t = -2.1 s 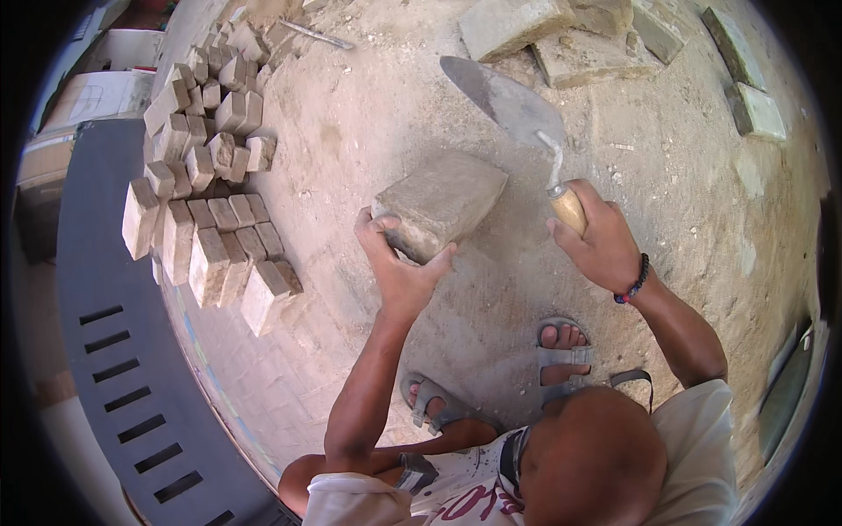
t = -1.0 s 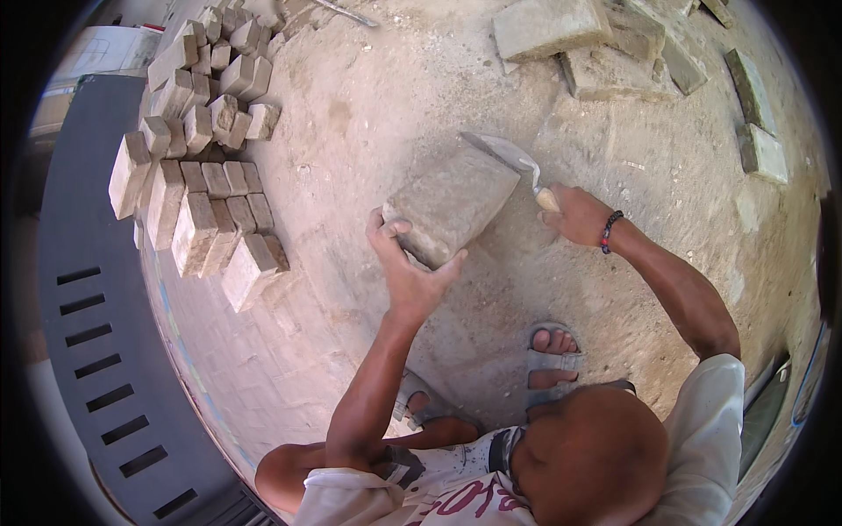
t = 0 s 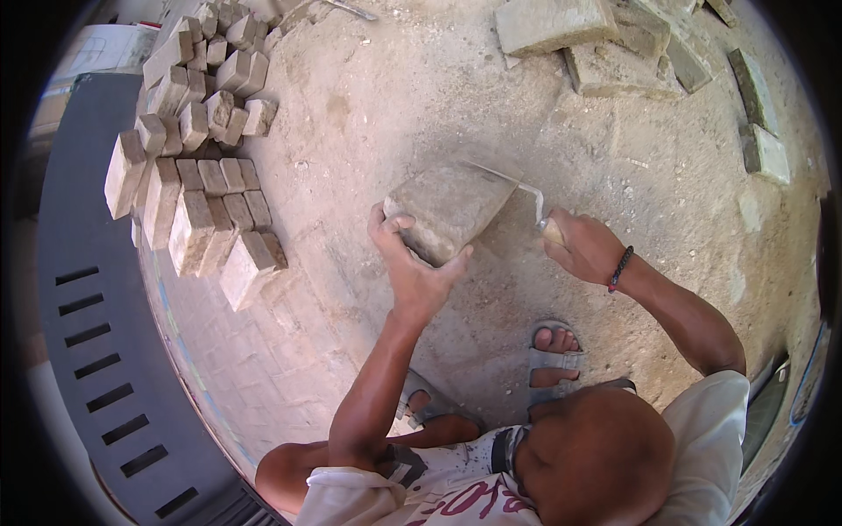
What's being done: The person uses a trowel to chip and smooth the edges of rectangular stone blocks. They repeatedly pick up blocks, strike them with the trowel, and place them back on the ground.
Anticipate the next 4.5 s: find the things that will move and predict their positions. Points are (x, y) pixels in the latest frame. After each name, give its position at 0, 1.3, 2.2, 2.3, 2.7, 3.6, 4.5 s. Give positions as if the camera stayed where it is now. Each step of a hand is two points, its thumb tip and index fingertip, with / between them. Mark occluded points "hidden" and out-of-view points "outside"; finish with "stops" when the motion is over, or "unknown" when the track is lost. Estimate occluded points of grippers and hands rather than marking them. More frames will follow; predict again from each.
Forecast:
steel trowel with wooden handle: (510, 183) (474, 174) (484, 166) (499, 154) (461, 157) (449, 192) (448, 150)
left hand: (463, 250)/(404, 218) (465, 246)/(406, 216) (470, 251)/(410, 224) (469, 250)/(410, 225) (464, 248)/(404, 224) (470, 247)/(397, 227) (479, 239)/(406, 219)
right hand: (551, 229)/(561, 209) (529, 234)/(541, 216) (527, 223)/(537, 208) (528, 216)/(538, 201) (522, 229)/(532, 212) (495, 257)/(502, 224) (505, 247)/(510, 220)

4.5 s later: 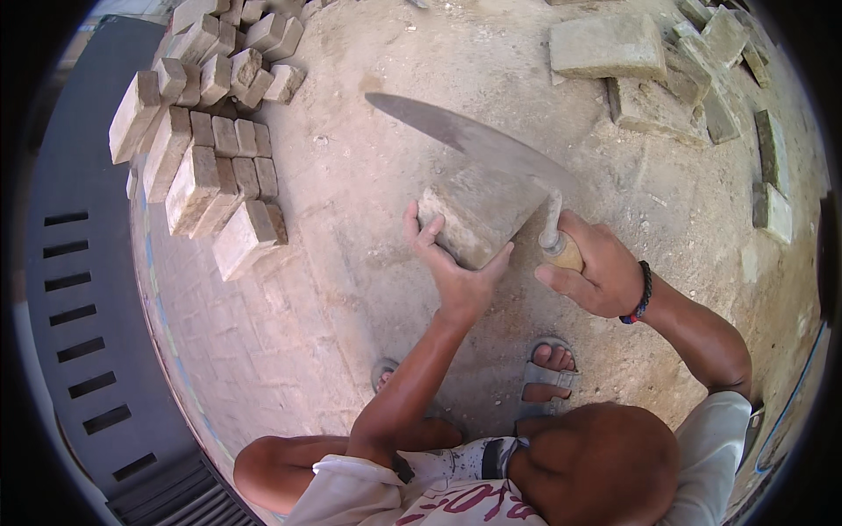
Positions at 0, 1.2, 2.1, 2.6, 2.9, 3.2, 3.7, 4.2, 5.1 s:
steel trowel with wooden handle: (500, 153) (566, 118) (519, 181) (528, 147) (503, 206) (481, 205) (542, 158) (529, 199) (555, 198)
pale grey stone block: (479, 208) (483, 199) (482, 204) (479, 202) (486, 195) (485, 193) (487, 198) (493, 198) (494, 194)
left hand: (506, 247)/(440, 214) (459, 229)/(436, 206) (457, 230)/(435, 209) (450, 232)/(430, 213) (454, 230)/(430, 209) (449, 232)/(428, 211) (448, 231)/(429, 211) (457, 228)/(436, 207) (466, 215)/(443, 195)
right hand: (541, 260)/(545, 234) (566, 247)/(576, 226) (564, 261)/(572, 237) (557, 260)/(564, 232) (554, 264)/(560, 234) (547, 258)/(551, 228) (575, 257)/(585, 232) (566, 265)/(574, 238) (578, 277)/(587, 255)

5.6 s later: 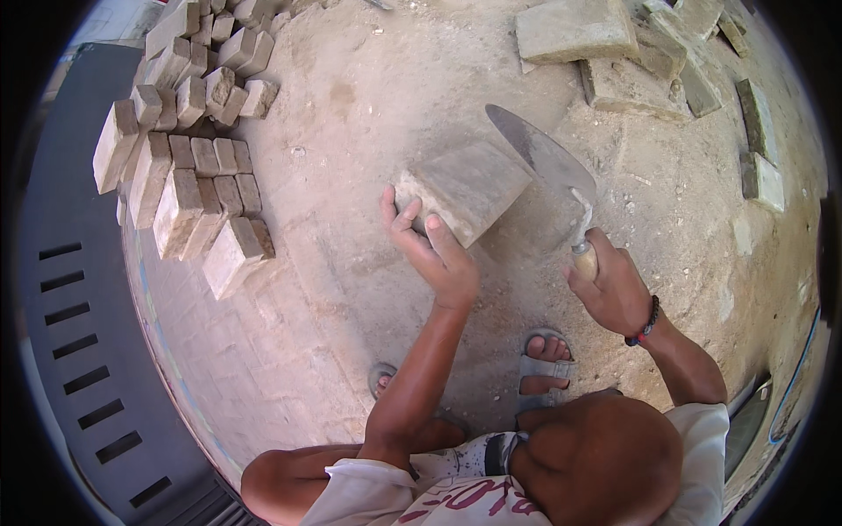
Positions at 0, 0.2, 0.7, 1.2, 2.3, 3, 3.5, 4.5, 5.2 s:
steel trowel with wooden handle: (553, 168) (531, 185) (500, 241) (546, 229) (546, 181) (490, 221) (540, 166) (579, 212) (561, 255)
pale grey stone block: (464, 188) (467, 191) (471, 184) (458, 197) (464, 206) stops
left hand: (433, 217)/(413, 199) (435, 215)/(414, 196) (438, 218)/(421, 196) (435, 229)/(410, 207) (423, 252)/(396, 232) (421, 256)/(392, 237) (429, 253)/(398, 236) stops
right hand: (564, 282)/(574, 254) (561, 280)/(573, 255) (550, 302)/(562, 272) (558, 284)/(561, 253) (564, 273)/(574, 250) (544, 281)/(552, 258) (557, 242)/(566, 217) (661, 262)/(639, 225) (631, 318)/(625, 271)

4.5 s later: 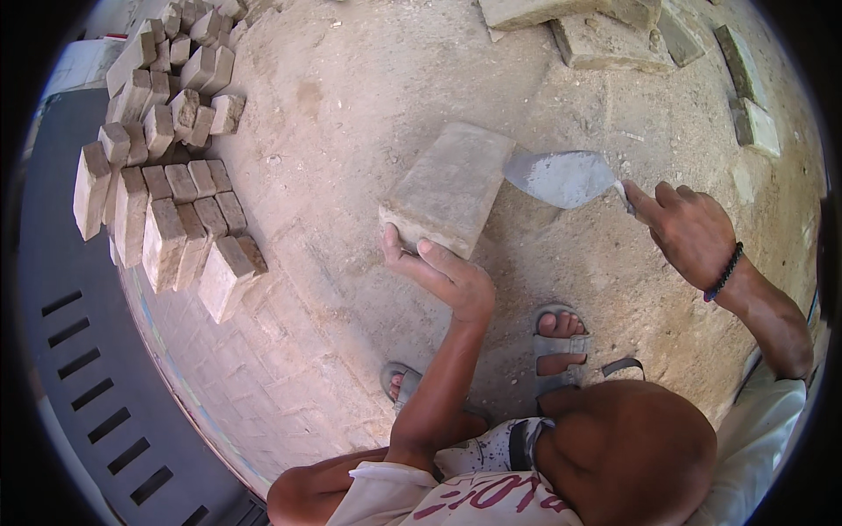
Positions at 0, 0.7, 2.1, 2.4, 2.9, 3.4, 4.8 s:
steel trowel with wooden handle: (568, 179) (556, 228) (504, 128) (543, 108) (516, 160) (546, 144) (575, 173)
pale grey stone block: (447, 189) (449, 195) (418, 179) (438, 193) (467, 197) (480, 194) (527, 223)
left hand: (421, 243)/(385, 227) (421, 249)/(386, 231) (355, 216)/(383, 206) (395, 215)/(377, 207) (466, 239)/(410, 215) (491, 247)/(424, 214) (515, 285)/(471, 236)
right hand: (663, 220)/(634, 184) (640, 285)/(627, 236) (523, 196)/(530, 177) (553, 219)/(560, 188) (568, 249)/(569, 215) (568, 225)/(575, 203) (616, 243)/(622, 222)

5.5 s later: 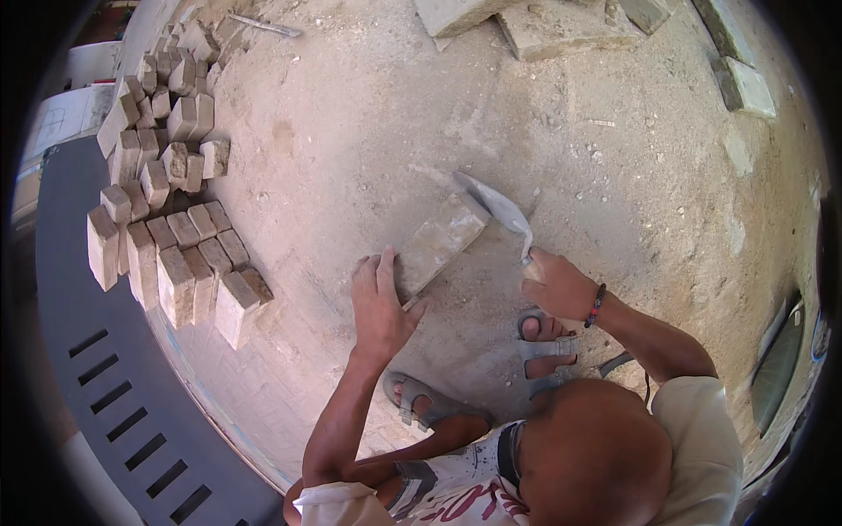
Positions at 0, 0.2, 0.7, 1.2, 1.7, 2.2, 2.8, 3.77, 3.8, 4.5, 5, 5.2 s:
steel trowel with wooden handle: (503, 212) (541, 178) (521, 217) (512, 233) (580, 223) (567, 202) (400, 162) (436, 116) (447, 104) (403, 114) (383, 202) (448, 100)
pale grey stone block: (437, 245) (436, 226) (274, 340) (208, 312) stops
stone block with brown crusted edge: (460, 13) (460, 13) (460, 13) (460, 13) outside outside (356, 170) (379, 180) (382, 176) (374, 182) (374, 178) (382, 181)
left hand: (422, 299)/(393, 249) (431, 269)/(399, 223) (240, 348)/(254, 339) (236, 271)/(227, 264) (533, 8)/outside outside (287, 191)/(303, 193) (388, 213)/(348, 204) (390, 213)/(348, 203) (392, 217)/(342, 205) (397, 225)/(346, 211) (400, 223)/(348, 208)
right hand: (531, 278)/(532, 256) (554, 257)/(552, 246) (547, 283)/(546, 273) (531, 301)/(536, 275) (574, 295)/(580, 273) (569, 275)/(573, 249) (445, 245)/(452, 216) (498, 189)/(497, 163) (503, 173)/(503, 149) (484, 181)/(483, 154) (485, 234)/(486, 207) (516, 171)/(518, 144)

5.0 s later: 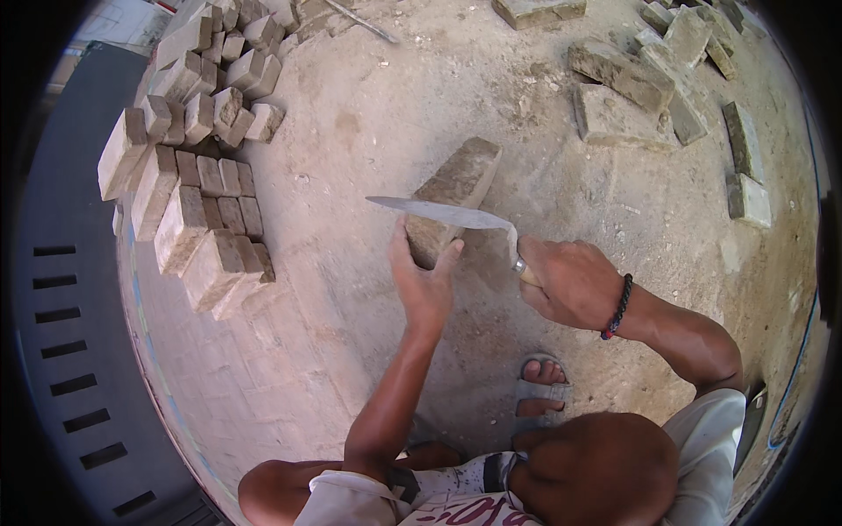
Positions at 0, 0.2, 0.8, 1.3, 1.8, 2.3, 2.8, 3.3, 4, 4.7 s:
steel trowel with wooden handle: (458, 217) (535, 151) (524, 170) (546, 144) (518, 110) (514, 185) (483, 175) (489, 150) (507, 185) (403, 243)
stone block with brown crusted edge: (454, 195) (462, 199) (463, 200) (432, 204) (420, 219) (443, 201) (434, 206) (435, 206) (441, 203) (357, 262)
left hand: (459, 242)/(413, 216) (462, 241)/(417, 214) (467, 240)/(422, 212) (421, 256)/(388, 228) (405, 262)/(371, 228) (464, 217)/(429, 165) (455, 215)/(427, 170) (455, 215)/(426, 170) (467, 209)/(436, 161) (355, 287)/(319, 249)
right hand: (538, 268)/(545, 246) (573, 224)/(579, 203) (563, 245)/(567, 223) (563, 214)/(571, 199) (530, 206)/(534, 194) (524, 238)/(526, 227) (518, 234)/(518, 225) (525, 233)/(525, 225) (523, 237)/(526, 235) (441, 302)/(448, 287)

